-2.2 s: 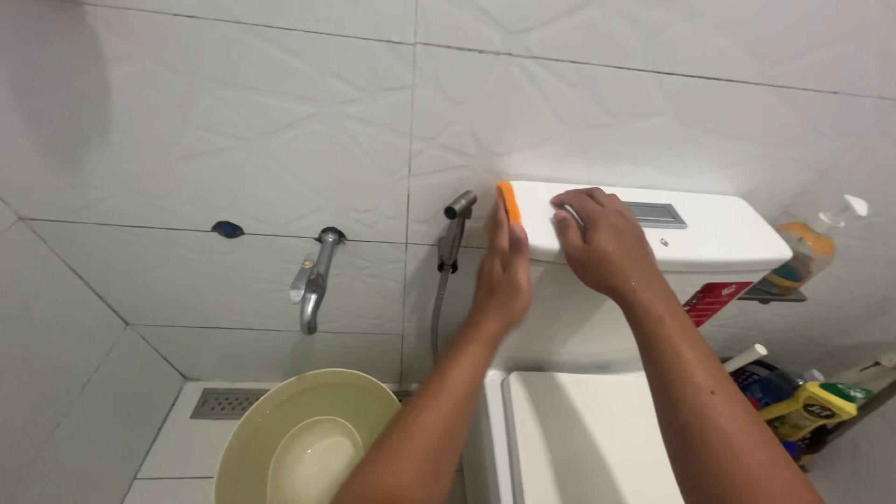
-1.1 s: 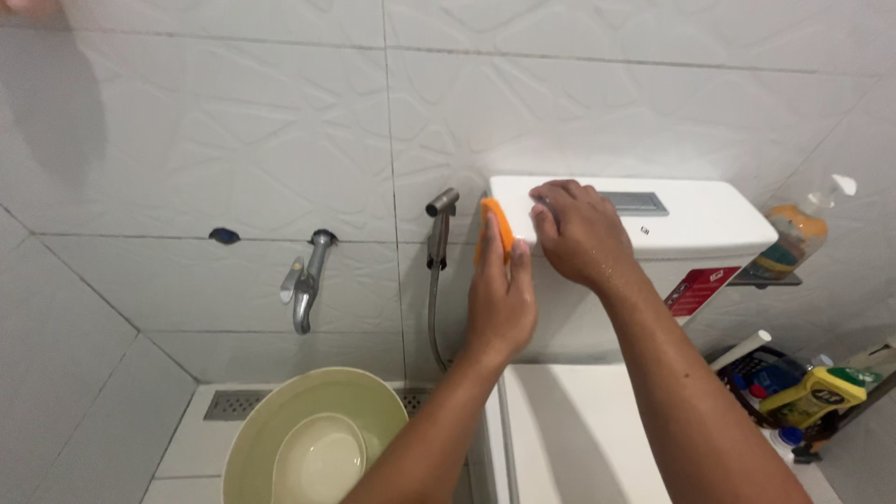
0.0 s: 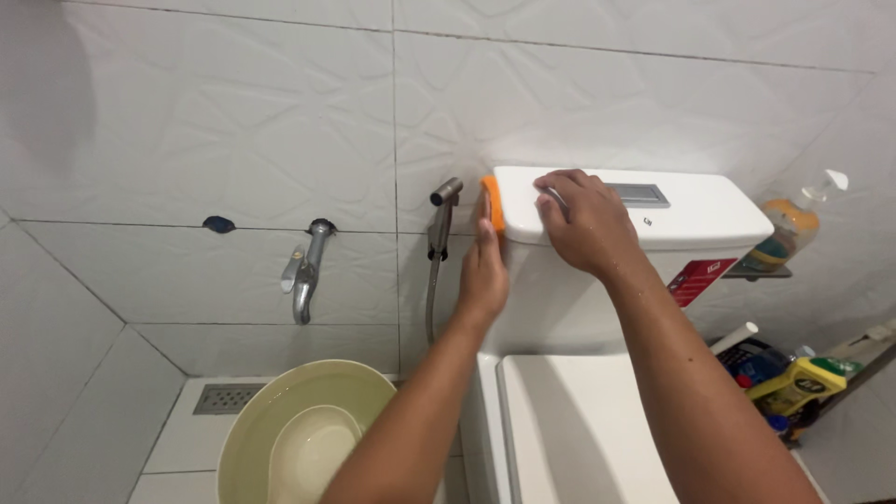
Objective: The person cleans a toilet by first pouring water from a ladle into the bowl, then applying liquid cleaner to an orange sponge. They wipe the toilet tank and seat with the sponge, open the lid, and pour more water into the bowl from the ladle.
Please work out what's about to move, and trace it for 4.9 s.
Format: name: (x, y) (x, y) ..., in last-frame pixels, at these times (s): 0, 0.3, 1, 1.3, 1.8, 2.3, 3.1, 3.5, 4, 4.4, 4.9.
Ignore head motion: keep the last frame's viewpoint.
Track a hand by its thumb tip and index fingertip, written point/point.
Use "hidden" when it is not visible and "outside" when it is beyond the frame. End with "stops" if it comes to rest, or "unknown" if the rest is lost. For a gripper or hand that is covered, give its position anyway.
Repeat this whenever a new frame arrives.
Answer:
orange sponge: (493, 204) (501, 262) (527, 264) (565, 271) (669, 264) (720, 255) (669, 282) (624, 288) (592, 280) (557, 285) (574, 320)
left hand: (483, 218)/(487, 197) (500, 279)/(498, 253) (503, 296)/(522, 273) (495, 294)/(506, 284) (556, 227)/(560, 204) (556, 233)/(564, 205) (556, 231)/(567, 205) (555, 232)/(567, 205) (553, 235)/(564, 209) (551, 235)/(564, 210) (545, 236)/(560, 214)
right hand: (547, 199)/(544, 185) (553, 243)/(571, 238) (563, 251)/(571, 264) (547, 263)/(578, 261) (620, 275)/(657, 257) (676, 260)/(719, 262) (658, 287)/(697, 278) (598, 299)/(633, 277) (577, 297)/(591, 282) (545, 305)/(550, 295) (571, 323)/(581, 322)

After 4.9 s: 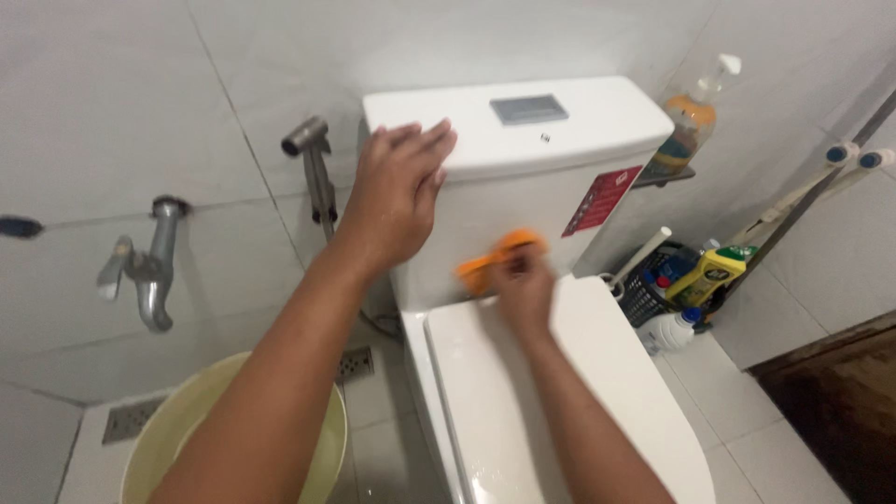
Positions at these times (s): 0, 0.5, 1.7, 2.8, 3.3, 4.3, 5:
orange sponge: (500, 259) (471, 287) (402, 212) (379, 177) (399, 231) (417, 287) (424, 321)
left hand: (439, 173)/(453, 142) (425, 176)/(441, 141) (390, 236)/(380, 209) (425, 195)/(361, 163) (414, 244)/(380, 218) (422, 289)/(408, 277) (409, 330)/(421, 330)
right hand: (498, 263)/(508, 260) (468, 287)/(484, 289) (450, 109)/(460, 120) (451, 113)/(455, 117) (452, 114)/(456, 118) (448, 121)/(453, 123) (577, 187)/(578, 195)

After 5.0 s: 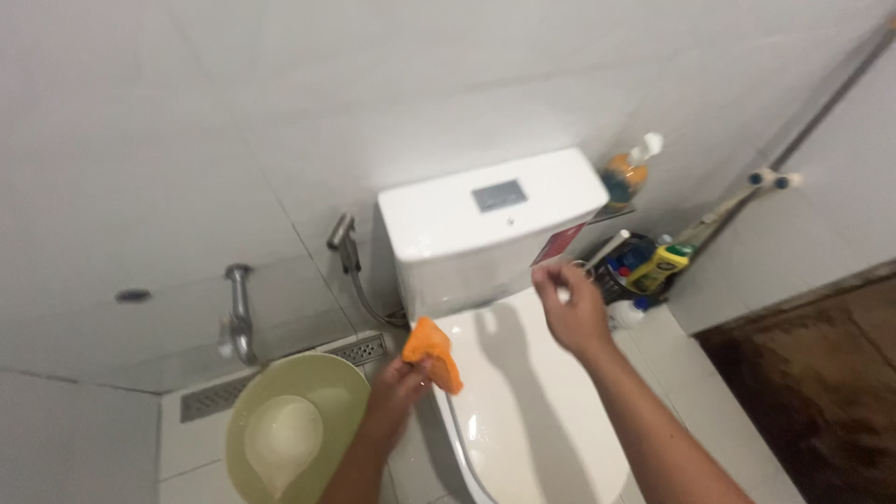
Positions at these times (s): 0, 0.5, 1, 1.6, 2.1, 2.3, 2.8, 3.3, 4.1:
orange sponge: (433, 353) (593, 327) (679, 219) (673, 201) (671, 205) (669, 213) (695, 237) (721, 310) (609, 193)
left hand: (423, 362)/(430, 358) (534, 305)/(586, 314) (635, 184)/(670, 198) (632, 166)/(658, 186) (638, 178)/(656, 186) (635, 190)/(654, 195) (664, 212)/(680, 224) (673, 294)/(661, 311) (607, 221)/(581, 204)
right hand: (536, 274)/(539, 274) (716, 314)/(707, 318) (681, 143)/(671, 144) (651, 165)/(639, 169) (653, 161)/(638, 164) (652, 163)/(637, 167) (689, 186)/(682, 181) (741, 290)/(711, 294) (627, 205)/(591, 192)

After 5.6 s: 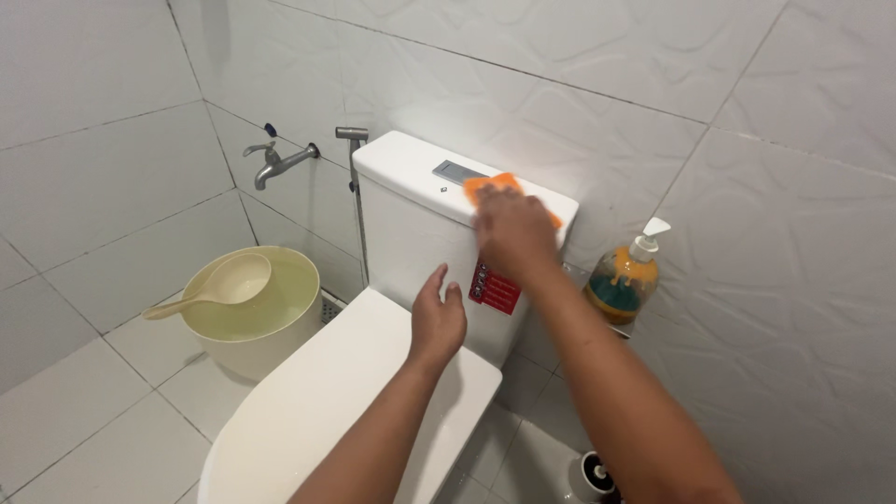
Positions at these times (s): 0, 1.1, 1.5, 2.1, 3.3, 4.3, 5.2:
orange sponge: (504, 195) (568, 229) (551, 259) (548, 265) (517, 330) (506, 329) (517, 333)
left hand: (453, 282)/(444, 264) (543, 242)/(548, 206) (544, 242)/(550, 208) (541, 233)/(551, 215) (540, 228)/(546, 209) (506, 286)/(499, 244) (448, 433)/(422, 396)
right hand: (492, 210)/(498, 197) (589, 234)/(547, 218) (571, 250)/(555, 224) (540, 276)/(562, 254) (525, 332)/(513, 326) (516, 333)/(517, 321) (512, 346)/(508, 325)

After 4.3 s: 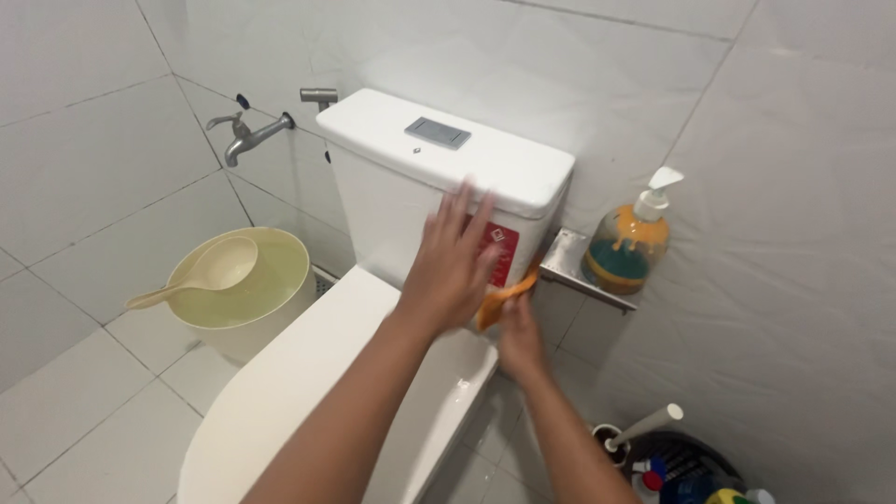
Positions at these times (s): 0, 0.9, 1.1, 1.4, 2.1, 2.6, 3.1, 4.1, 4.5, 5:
orange sponge: (505, 295) (518, 300) (522, 296) (520, 303) (504, 303) (481, 291) (448, 286) (371, 232) (401, 231) (421, 211)
left hand: (493, 250)/(484, 199) (435, 414)/(408, 373) (433, 417)/(407, 377) (432, 417)/(406, 378) (438, 417)/(411, 377) stops
right hand: (515, 301)/(517, 287) (512, 313)/(509, 290) (524, 302)/(515, 286) (522, 301)/(511, 290) (499, 322)/(499, 305) (461, 312)/(449, 295) (479, 319)/(459, 290) (388, 256)/(375, 225) (429, 263)/(413, 222) (446, 248)/(434, 202)

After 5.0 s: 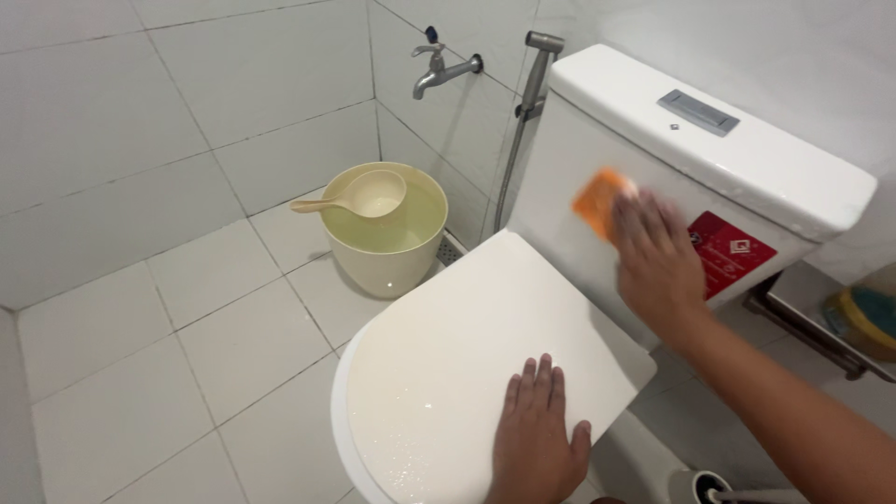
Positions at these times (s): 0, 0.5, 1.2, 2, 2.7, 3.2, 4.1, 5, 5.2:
orange sponge: (606, 204) (639, 184) (658, 164) (586, 200) (759, 146) (745, 150) (819, 233) (684, 320) (691, 316)
left hand: (584, 425)/(552, 370) (582, 435)/(550, 378) (574, 422)/(558, 379) (567, 431)/(552, 379) (620, 368)/(600, 326) (768, 223)/(733, 165) (756, 226)/(754, 177) (633, 354)/(619, 305) (575, 403)/(555, 363)
right hand: (621, 251)/(627, 199) (643, 235)/(654, 183) (674, 216)/(680, 163) (592, 229)/(585, 192) (756, 177)/(770, 142) (767, 181)/(773, 155) (843, 224)/(809, 216) (664, 335)/(662, 322) (688, 316)/(662, 313)

